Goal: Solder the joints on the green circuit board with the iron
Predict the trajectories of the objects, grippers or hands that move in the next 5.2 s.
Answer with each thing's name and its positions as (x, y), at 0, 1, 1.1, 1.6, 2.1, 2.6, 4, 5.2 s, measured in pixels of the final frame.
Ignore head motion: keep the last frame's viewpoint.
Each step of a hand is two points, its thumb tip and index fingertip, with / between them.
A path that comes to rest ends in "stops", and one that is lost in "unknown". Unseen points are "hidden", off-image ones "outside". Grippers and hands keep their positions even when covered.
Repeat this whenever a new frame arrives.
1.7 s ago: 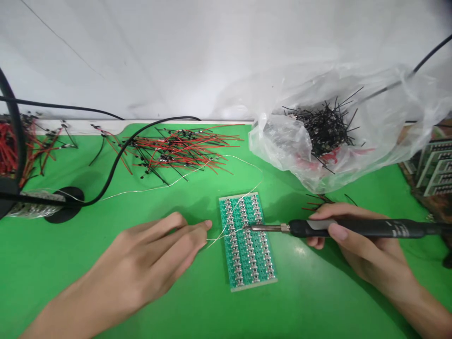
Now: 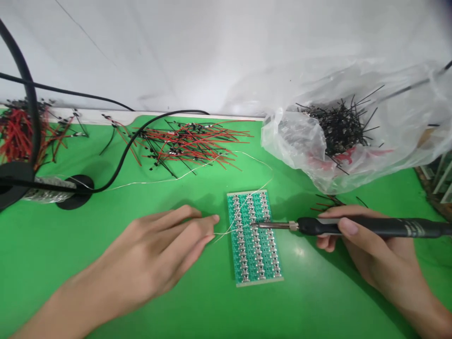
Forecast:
black soldering iron: (351, 227) (353, 230) (353, 230) (352, 230) (351, 227) (353, 230) (350, 230) (359, 232)
right hand: (336, 222)/(322, 216) (339, 226)/(325, 217) (339, 228)/(325, 217) (340, 228)/(327, 218) (340, 222)/(324, 218) (347, 224)/(329, 219) (341, 225)/(325, 223) (350, 225)/(334, 222)

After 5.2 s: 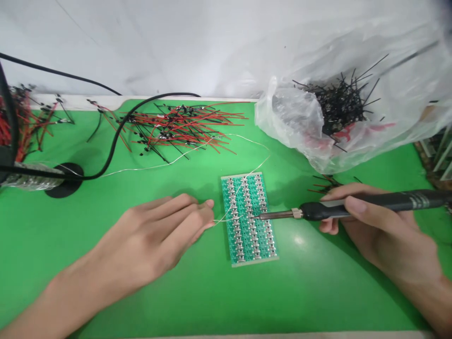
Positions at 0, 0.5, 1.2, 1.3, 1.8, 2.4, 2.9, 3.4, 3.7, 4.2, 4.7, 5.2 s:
left hand: (203, 229)/(209, 223) (204, 231)/(209, 223) (205, 231)/(215, 220) (205, 231)/(216, 221) (208, 229)/(218, 217) (201, 224)/(207, 216) (199, 227)/(209, 220) stops
right hand: (345, 200)/(328, 199) (336, 205)/(324, 201) (337, 206)/(323, 202) (337, 206)/(323, 202) (335, 204)/(321, 203) (344, 206)/(326, 203) (346, 212)/(329, 203) (338, 213)/(323, 205) (336, 212)/(321, 204) (340, 214)/(324, 205) (337, 215)/(323, 206) (349, 212)/(332, 204)

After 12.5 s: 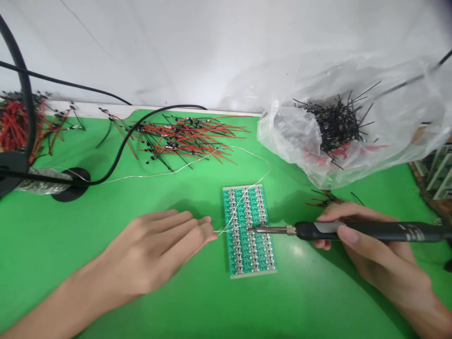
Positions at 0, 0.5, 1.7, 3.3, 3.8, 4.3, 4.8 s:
black soldering iron: (347, 231) (350, 233) (355, 233) (359, 247) (366, 268) (368, 268) (365, 272)
right hand: (337, 230)/(323, 219) (341, 232)/(327, 223) (340, 228)/(323, 221) (345, 243)/(334, 231) (341, 260)/(338, 248) (340, 258)/(336, 248) (341, 263)/(339, 256)

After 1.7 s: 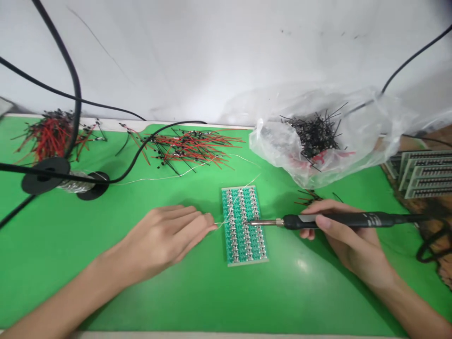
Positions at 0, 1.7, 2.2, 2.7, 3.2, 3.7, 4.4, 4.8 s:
black soldering iron: (328, 221) (333, 234) (337, 249) (338, 249) (337, 253) (337, 263) (336, 254) (336, 254)
right hand: (317, 218)/(305, 214) (322, 231)/(314, 222) (319, 245)/(316, 234) (318, 243)/(314, 234) (321, 249)/(316, 240) (324, 260)/(320, 247) (320, 251)/(316, 239) (317, 252)/(314, 241)

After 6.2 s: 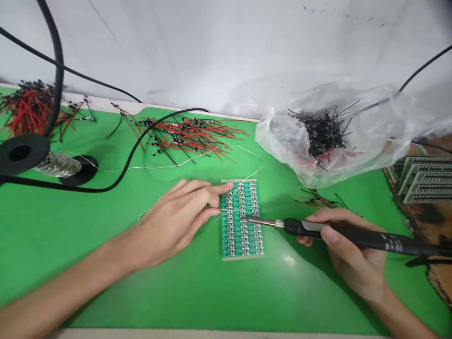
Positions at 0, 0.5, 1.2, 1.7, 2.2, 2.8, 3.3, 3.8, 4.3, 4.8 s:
thin silver solder wire: (225, 210) (225, 211) (222, 223) stops
left hand: (214, 212)/(213, 214) (213, 212)/(212, 215) (205, 230)/(212, 223) stops

